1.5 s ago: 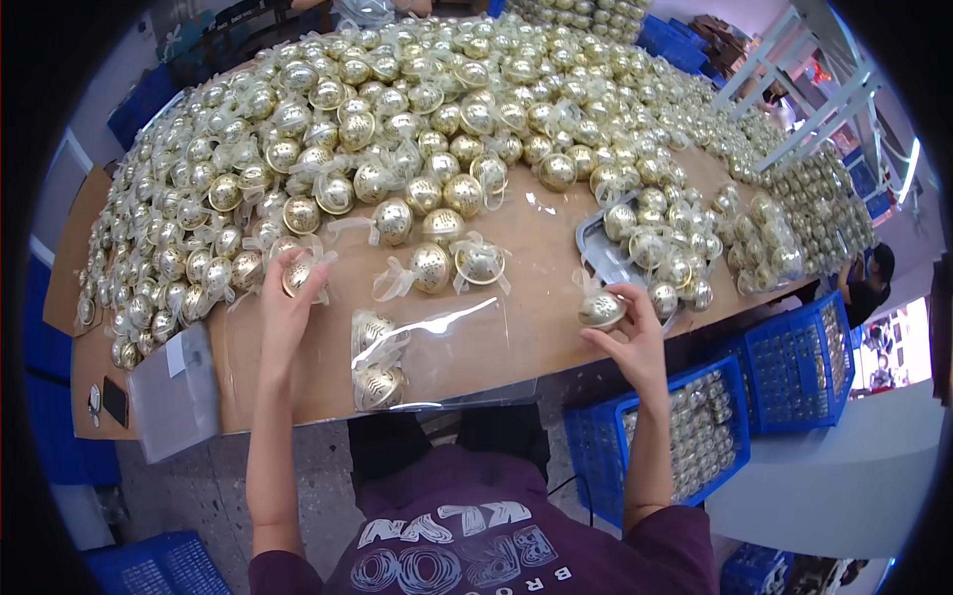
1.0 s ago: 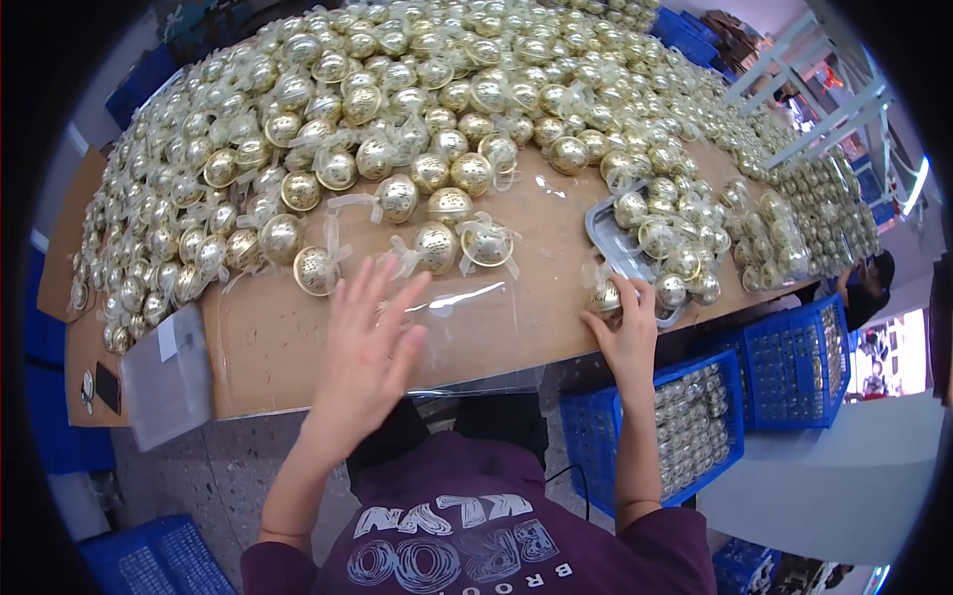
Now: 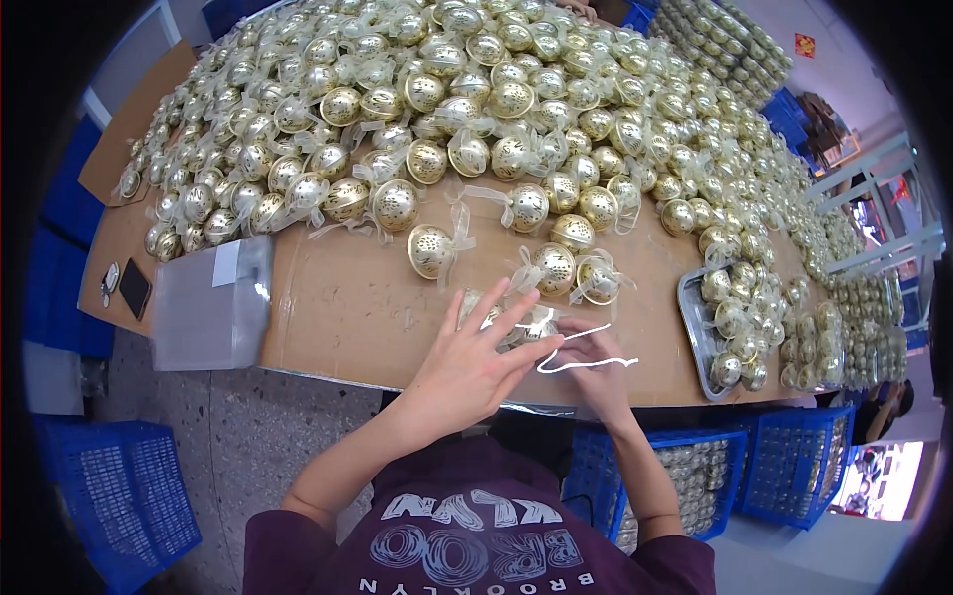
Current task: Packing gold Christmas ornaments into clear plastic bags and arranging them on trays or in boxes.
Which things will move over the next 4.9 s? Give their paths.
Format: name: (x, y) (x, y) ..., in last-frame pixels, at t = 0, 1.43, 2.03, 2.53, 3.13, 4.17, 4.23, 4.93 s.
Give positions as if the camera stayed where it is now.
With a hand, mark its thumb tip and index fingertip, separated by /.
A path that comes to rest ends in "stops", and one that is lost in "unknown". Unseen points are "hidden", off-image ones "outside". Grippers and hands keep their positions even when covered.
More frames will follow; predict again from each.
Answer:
gold ball ornament: (554, 269) (623, 384) (530, 382) (520, 382) hidden hidden hidden hidden
gold ball ornament: (597, 278) (597, 278) (597, 278) (597, 278) (599, 275) (570, 387) (570, 386) hidden
left hand: (523, 368)/(558, 341) (524, 361)/(557, 338) (519, 362)/(551, 338) (518, 364)/(548, 338) (544, 383)/(548, 343) (559, 369)/(568, 335) (558, 368)/(566, 334) unknown
right hand: (555, 355)/(559, 323) (603, 422)/(609, 358) (540, 405)/(540, 359) (542, 394)/(550, 363) (587, 294)/(601, 251) (564, 420)/(568, 359) (561, 417)/(569, 358) (631, 343)/(637, 322)

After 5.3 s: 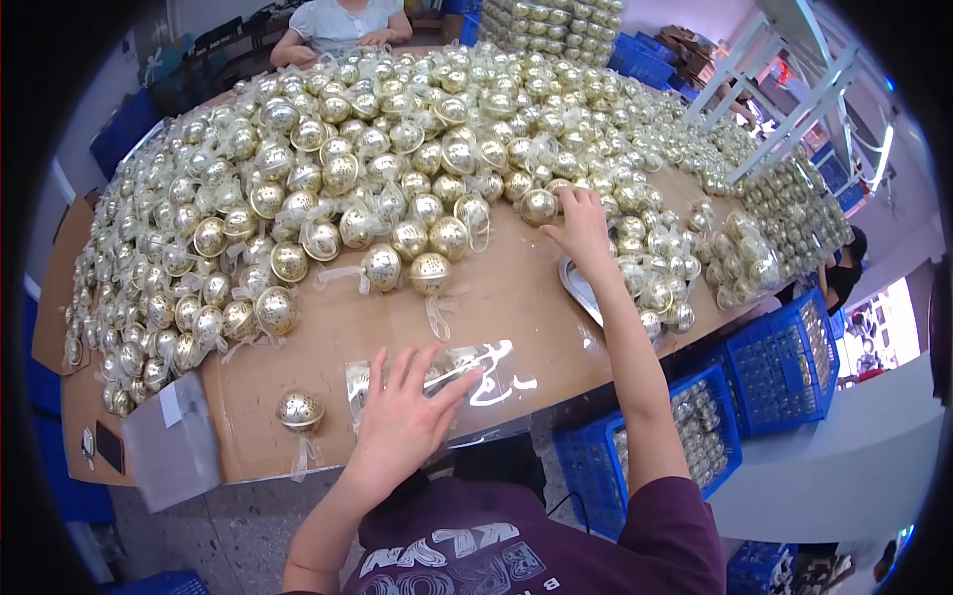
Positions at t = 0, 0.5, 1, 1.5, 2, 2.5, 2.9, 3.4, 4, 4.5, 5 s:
clear plastic box: (439, 394) (434, 391) (434, 393) (432, 391) (429, 398) (442, 390) (401, 384) (412, 392) (435, 389) (429, 397) (425, 396)
gold ball ornament: hidden hidden (491, 186) (554, 297) (518, 402) (578, 451) hidden hidden hidden hidden hidden
gold ball ornament: hidden hidden hidden hidden hidden hidden hidden hidden (645, 359) (544, 389) (520, 396)
left hand: (455, 405)/(476, 372) (452, 407)/(474, 371) (452, 406)/(476, 370) (452, 408)/(477, 369) (455, 398)/(478, 368) (451, 400)/(475, 374) (392, 378)/(405, 343) (394, 388)/(407, 359) (431, 397)/(448, 369) (444, 399)/(467, 370) (445, 399)/(468, 370)
right hand: (550, 222)/(559, 193) (581, 237)/(582, 199) (491, 207)/(487, 176) (541, 327)/(555, 279) (520, 432)/(510, 378) (578, 462)/(573, 442) (513, 405)/(515, 409) (580, 362)/(580, 366) (629, 373)/(656, 326) (539, 417)/(555, 362) (527, 427)/(527, 375)

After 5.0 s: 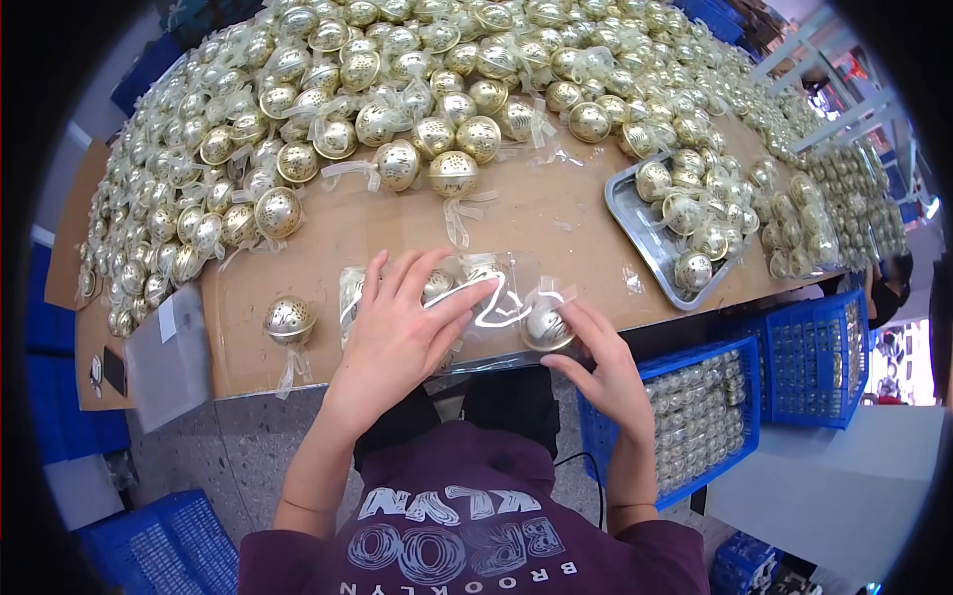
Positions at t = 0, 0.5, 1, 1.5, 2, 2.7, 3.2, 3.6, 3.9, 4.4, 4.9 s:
clear plastic box: (432, 309) (427, 311) (490, 275) (477, 273) (473, 281) (686, 209) (809, 206) hidden hidden hidden hidden
gold ball ornament: (289, 320) (289, 320) (289, 320) (289, 320) (289, 320) (289, 320) (289, 320) (342, 348) (318, 173) stops
gold ball ornament: (546, 324) (490, 337) hidden hidden hidden hidden hidden hidden hidden hidden hidden
clear plastic box: hidden hidden hidden hidden hidden hidden hidden (163, 360) (186, 369) (365, 350) (424, 343)
left hand: (456, 315)/(487, 284) (499, 370)/(530, 259) (482, 303)/(421, 240) (441, 242)/(380, 221) (446, 265)/(376, 233) (425, 334)/(388, 240) (289, 319)/(275, 284) (217, 350)/(169, 326) (256, 420)/(230, 381) (425, 430)/(427, 392) (394, 330)/(359, 320)
right hand: (549, 362)/(558, 301) (532, 332)/(523, 300) (582, 279)/(562, 227) (516, 249)/(526, 227) (517, 270)/(524, 246) (627, 275)/(743, 216) (817, 212)/(837, 193) (389, 367)/(356, 331) (404, 276)/(412, 241) (421, 313)/(436, 222) (514, 341)/(539, 253)

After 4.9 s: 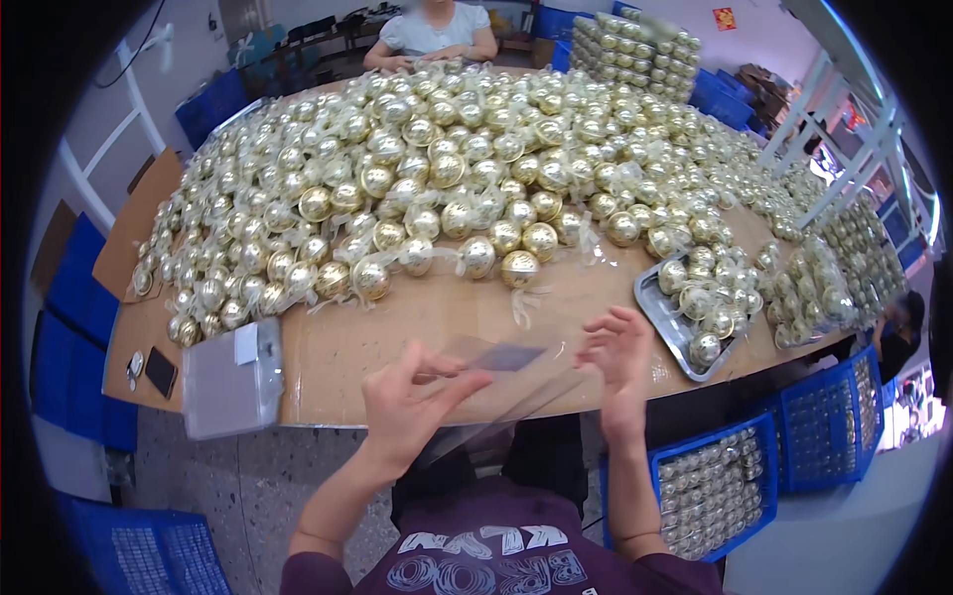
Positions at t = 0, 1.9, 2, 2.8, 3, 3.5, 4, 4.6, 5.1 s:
clear plastic box: (506, 390) (518, 321) (518, 322) (528, 328) (426, 300) (467, 367) (501, 375) (497, 381) (509, 377)
gold ball ornament: hidden hidden hidden hidden (553, 203) (610, 305) (597, 356) (573, 388) (495, 371)
left hand: (484, 379)/(453, 371) (500, 304)/(493, 313) (502, 305)/(493, 314) (518, 360)/(535, 329) (413, 329)/(384, 292) (397, 373)/(375, 331) (411, 369)/(401, 332) (431, 378)/(439, 344) (441, 392)/(455, 360)
right hand: (573, 388)/(590, 330) (544, 319)/(547, 299) (545, 317)/(548, 298) (566, 272)/(551, 272) (535, 188)/(569, 185) (596, 324)/(611, 275) (591, 382)/(598, 329) (566, 419)/(587, 368) (507, 403)/(502, 354)

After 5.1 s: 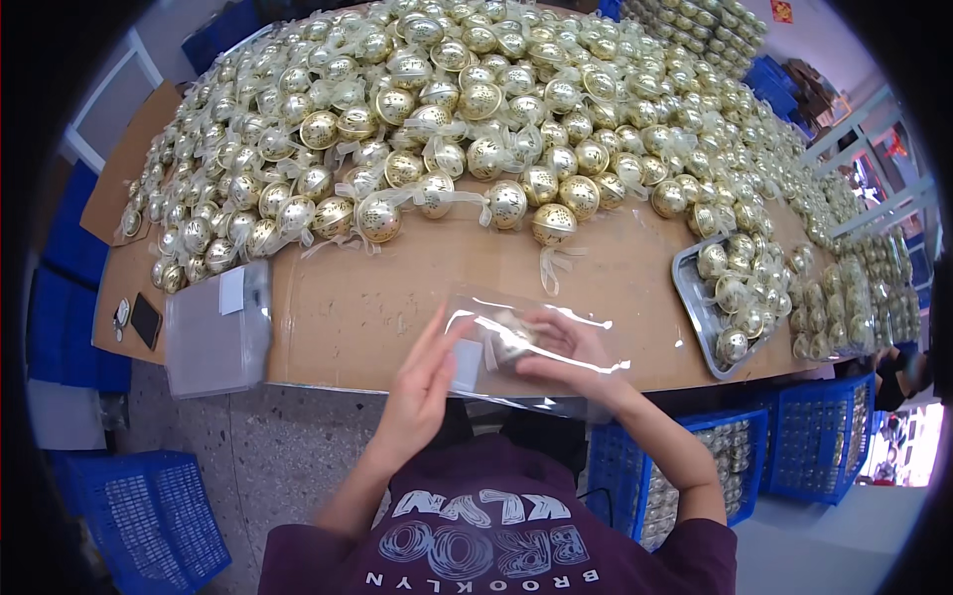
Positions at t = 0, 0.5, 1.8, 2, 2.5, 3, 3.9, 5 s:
gold ball ornament: (511, 336) (471, 316) (475, 310) (471, 313) (474, 310) (481, 312) (471, 316) hidden
gold ball ornament: hidden hidden (613, 369) (595, 371) (472, 362) (475, 368) (466, 368) hidden
gold ball ornament: (554, 225) (554, 225) (554, 225) (554, 225) (554, 225) (559, 229) (577, 368) hidden
gold ball ornament: (579, 196) (579, 196) (579, 196) (579, 196) (579, 196) (579, 196) (579, 196) (635, 269)
left hand: (450, 359)/(468, 323) (475, 379)/(491, 339) (484, 358)/(487, 327) (481, 358)/(487, 329) (486, 365)/(490, 330) (507, 398)/(503, 345) (496, 402)/(493, 341) (541, 330)/(533, 309)
right hand: (521, 374)/(520, 317) (608, 311)/(590, 294) (609, 399)/(614, 347) (604, 400)/(591, 342) (494, 373)/(483, 338) (585, 247)/(548, 236) (577, 390)/(591, 336) (616, 296)/(637, 248)

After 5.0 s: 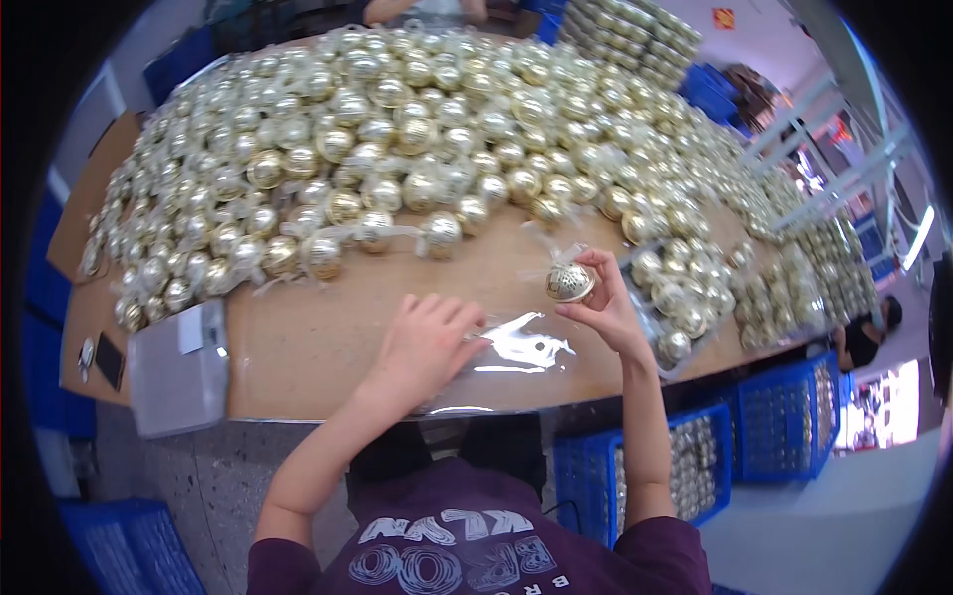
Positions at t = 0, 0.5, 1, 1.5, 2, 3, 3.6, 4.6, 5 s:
clear plastic box: (484, 361) (500, 355) (482, 378) (495, 367) (505, 365) (485, 363) (497, 364) (506, 364) (483, 362)
gold ball ornament: (569, 281) (518, 382) hidden hidden hidden hidden hidden hidden hidden
gold ball ornament: (675, 345) (675, 345) (699, 348) (685, 346) (700, 330) (542, 355) (542, 329) hidden hidden
gold ball ornament: hidden hidden hidden hidden hidden (696, 326) (699, 331) (618, 364) (556, 387)
left hand: (484, 347)/(475, 329) (486, 334)/(495, 308) (468, 374)/(468, 320) (484, 374)/(482, 320) (493, 378)/(492, 324) (489, 379)/(504, 324) (485, 375)/(506, 343) (483, 371)/(502, 338) (470, 391)/(497, 335)
right hand: (555, 310)/(573, 262) (527, 402)/(513, 354) (633, 336)/(655, 331) (651, 346)/(680, 337) (662, 336)/(686, 312) (524, 388)/(537, 339) (683, 346)/(708, 317) (567, 392)/(585, 347) (509, 398)/(501, 358)

